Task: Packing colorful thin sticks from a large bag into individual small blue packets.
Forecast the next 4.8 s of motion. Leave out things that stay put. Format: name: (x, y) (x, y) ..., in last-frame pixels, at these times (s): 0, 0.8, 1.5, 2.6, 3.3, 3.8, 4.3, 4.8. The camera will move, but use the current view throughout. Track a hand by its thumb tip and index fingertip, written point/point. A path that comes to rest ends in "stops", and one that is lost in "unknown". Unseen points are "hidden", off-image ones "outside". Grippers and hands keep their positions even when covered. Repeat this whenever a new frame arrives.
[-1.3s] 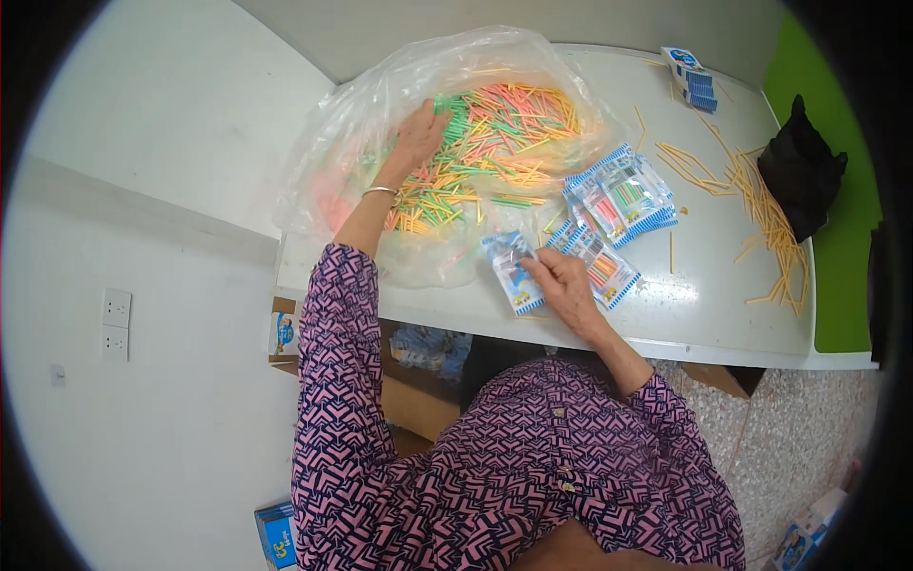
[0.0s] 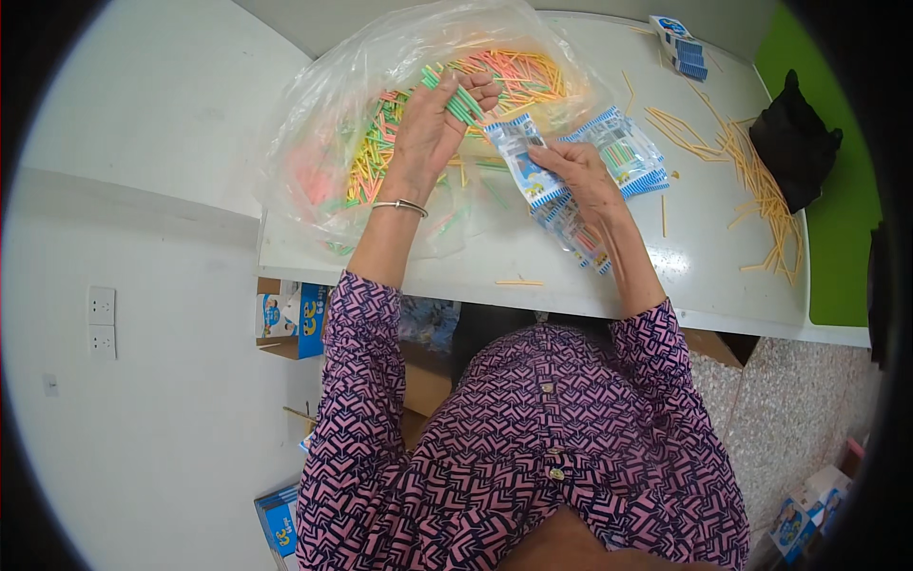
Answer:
bunch of green and pink sticks: (455, 96) (492, 123) (496, 125) (529, 159) (526, 188) (530, 186) (529, 173) (534, 177)
left hand: (449, 69)/(471, 75) (509, 116)/(528, 122) (478, 95)/(494, 102) (525, 147)/(517, 108) (503, 145)/(507, 145) (454, 82)/(451, 76) (524, 156)/(518, 141) (526, 155)/(515, 124)
right hand: (534, 150)/(530, 161) (536, 167)/(527, 181) (537, 161)/(535, 172) (532, 175)/(524, 170) (529, 197)/(538, 209) (535, 191)/(530, 200) (533, 182)/(521, 181) (537, 183)/(527, 182)

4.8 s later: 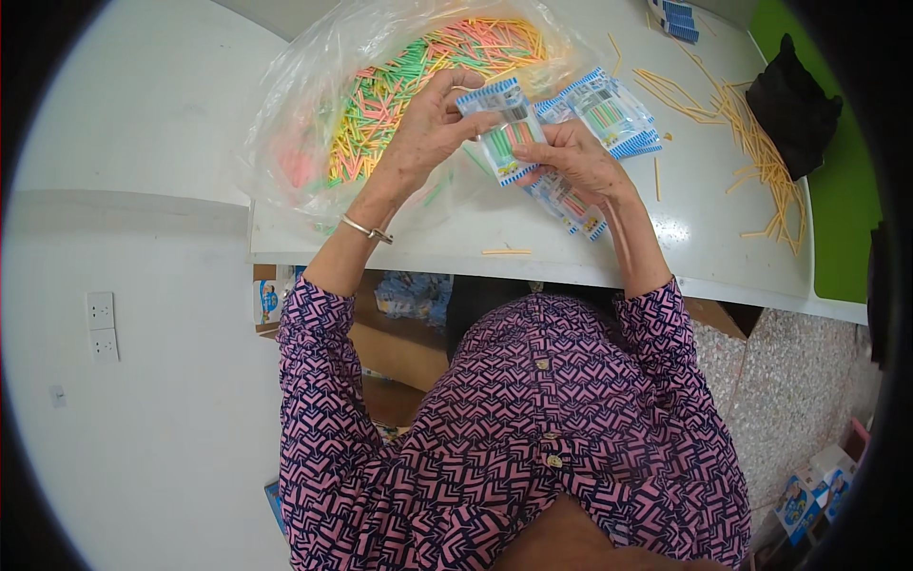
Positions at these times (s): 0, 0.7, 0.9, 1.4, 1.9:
small blue packet: (504, 133) (553, 210) (550, 205) (567, 139) (585, 124)
bunch of green and pink sticks: (509, 141) (553, 214) (551, 209) (573, 140) (588, 126)
small blue packet: (569, 203) (583, 190) (582, 189) (602, 128) hidden
left hand: (498, 118)/(486, 88) (542, 189)/(531, 167) (545, 184)/(534, 162) (568, 115)/(559, 102) (582, 101)/(571, 91)
right hand: (513, 147)/(504, 148) (588, 207)/(599, 187) (580, 206)/(587, 185) (607, 145)/(616, 117) (601, 90)/(617, 106)

